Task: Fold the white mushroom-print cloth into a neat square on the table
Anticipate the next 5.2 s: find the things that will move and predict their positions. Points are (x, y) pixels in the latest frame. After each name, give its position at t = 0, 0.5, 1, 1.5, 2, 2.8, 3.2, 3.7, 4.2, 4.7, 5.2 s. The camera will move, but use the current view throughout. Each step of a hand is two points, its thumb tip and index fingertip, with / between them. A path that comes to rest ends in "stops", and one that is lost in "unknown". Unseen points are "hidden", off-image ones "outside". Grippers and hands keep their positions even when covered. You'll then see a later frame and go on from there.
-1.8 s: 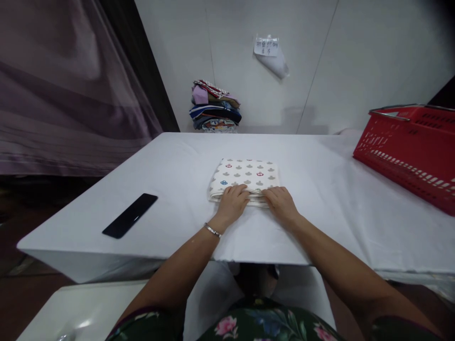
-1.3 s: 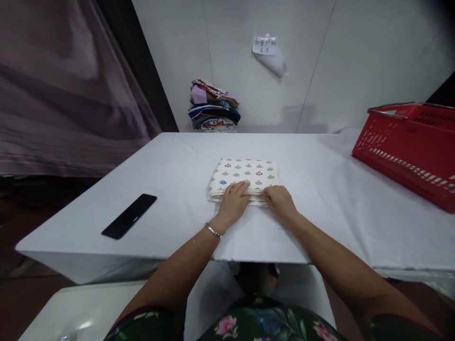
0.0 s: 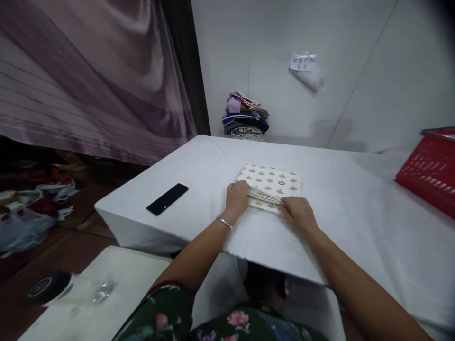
left hand: (243, 193)/(250, 190) (238, 196)/(244, 195) (239, 197)/(246, 194) (240, 197)/(245, 196) (239, 198)/(243, 197) (239, 198)/(244, 191) (239, 197)/(244, 193) (238, 200)/(242, 196) (237, 201)/(242, 197) (240, 201)/(247, 195) (248, 202)/(251, 202)
right hand: (284, 206)/(281, 203) (283, 207)/(279, 204) (276, 206)/(274, 202) (268, 204)/(266, 201) (262, 197)/(263, 202) (265, 205)/(261, 197) (288, 208)/(279, 200) (286, 213)/(278, 207) (284, 219)/(277, 210) (280, 216)/(277, 207) (269, 210)/(268, 204)

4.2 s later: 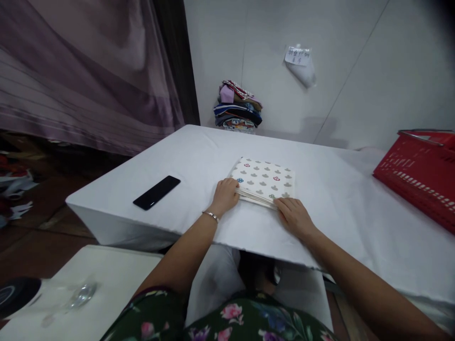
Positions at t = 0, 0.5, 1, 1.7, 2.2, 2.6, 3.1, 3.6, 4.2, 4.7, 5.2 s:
left hand: (234, 194)/(239, 190) (236, 194)/(244, 188) (245, 195)/(248, 194) (246, 202)/(251, 194) (245, 195)/(249, 194) (250, 199)/(250, 193) (261, 191)/(259, 180) (261, 192)/(260, 181) (258, 172)/(252, 164) (247, 168)/(236, 167) (248, 164)/(237, 165)
right hand: (280, 211)/(273, 202) (276, 207)/(273, 200) (265, 202)/(264, 197) (269, 207)/(264, 199) (272, 202)/(264, 197) (271, 206)/(263, 198) (274, 212)/(266, 201) (273, 178)/(279, 172) unknown

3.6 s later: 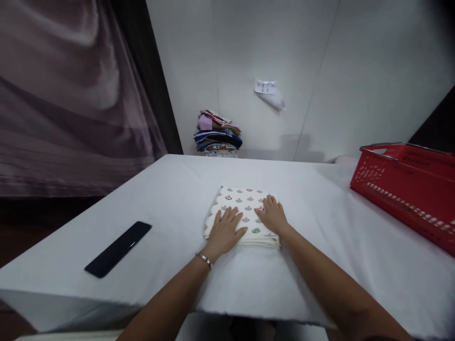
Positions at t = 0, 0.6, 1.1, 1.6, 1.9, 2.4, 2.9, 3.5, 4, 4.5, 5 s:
left hand: (245, 228)/(243, 214) (240, 202)/(235, 193) (229, 200)/(218, 199) (230, 195)/(219, 197) (228, 197)/(219, 201) (218, 212)/(213, 211) (211, 232)/(210, 220) (207, 226)/(209, 224) (231, 217)/(229, 205) stops

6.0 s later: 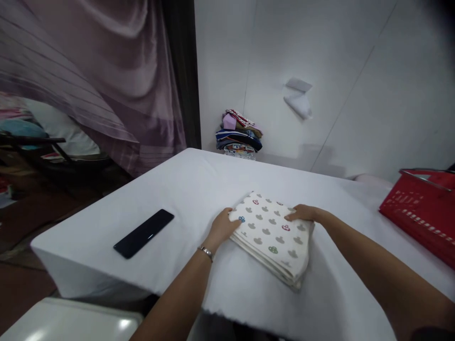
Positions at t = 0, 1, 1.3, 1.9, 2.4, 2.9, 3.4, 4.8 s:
white mushroom-print cloth: (270, 235) (270, 213) (284, 171) (272, 228) (272, 229) (273, 232) (272, 231) (268, 228)
left hand: (239, 221)/(233, 211) (242, 190)/(238, 175) (248, 177)/(262, 154) (247, 261)/(258, 247) (245, 239)/(239, 237) (248, 231)/(240, 239) (245, 227)/(238, 229) (252, 220)/(248, 208)
right hand: (287, 220)/(289, 216) (286, 191)/(282, 191) (303, 182)/(299, 175) (313, 246)/(304, 235) (307, 268)/(298, 253) (307, 270)/(297, 259) (308, 269)/(298, 260) (272, 212)/(277, 203)

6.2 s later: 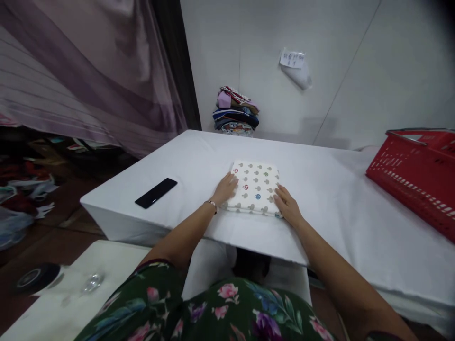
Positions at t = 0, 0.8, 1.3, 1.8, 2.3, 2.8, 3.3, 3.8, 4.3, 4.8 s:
left hand: (237, 181)/(236, 176) (228, 208)/(236, 197) (224, 207)/(234, 197) (231, 207)/(234, 199) (226, 204)/(229, 204) (222, 192)/(225, 193) (230, 185)/(229, 182) (230, 186)/(229, 182) (231, 186)/(227, 189) (227, 186)/(227, 186)
right hand: (275, 195)/(274, 188) (273, 212)/(263, 204) (278, 212)/(271, 200) (278, 212)/(272, 202) (243, 188)/(243, 177) (233, 194)/(236, 184) (240, 174)/(238, 171) (231, 167)/(233, 165) (232, 162)/(237, 167) (233, 163)/(239, 167)

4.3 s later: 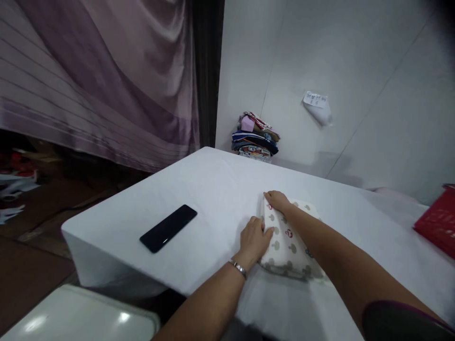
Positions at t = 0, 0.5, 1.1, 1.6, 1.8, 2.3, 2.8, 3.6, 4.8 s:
white mushroom-print cloth: (294, 238) (293, 240) (295, 242) (297, 241) (296, 239) (300, 237) (312, 226) (286, 232) (294, 233)
left hand: (271, 229)/(265, 232) (266, 227)/(264, 227) (267, 228)/(264, 221) (268, 228)/(265, 221) (267, 227)/(264, 221) (272, 228)/(261, 213) (282, 227)/(277, 219) (254, 259)/(265, 246) (324, 260)/(320, 260)
right hand: (264, 193)/(266, 199) (264, 193)/(268, 199) (267, 197)/(276, 202) (268, 200)/(275, 201) (272, 200)/(276, 199) (297, 199)/(290, 196) (328, 187)/(318, 180) (329, 262)/(320, 244) (334, 262)/(336, 260)

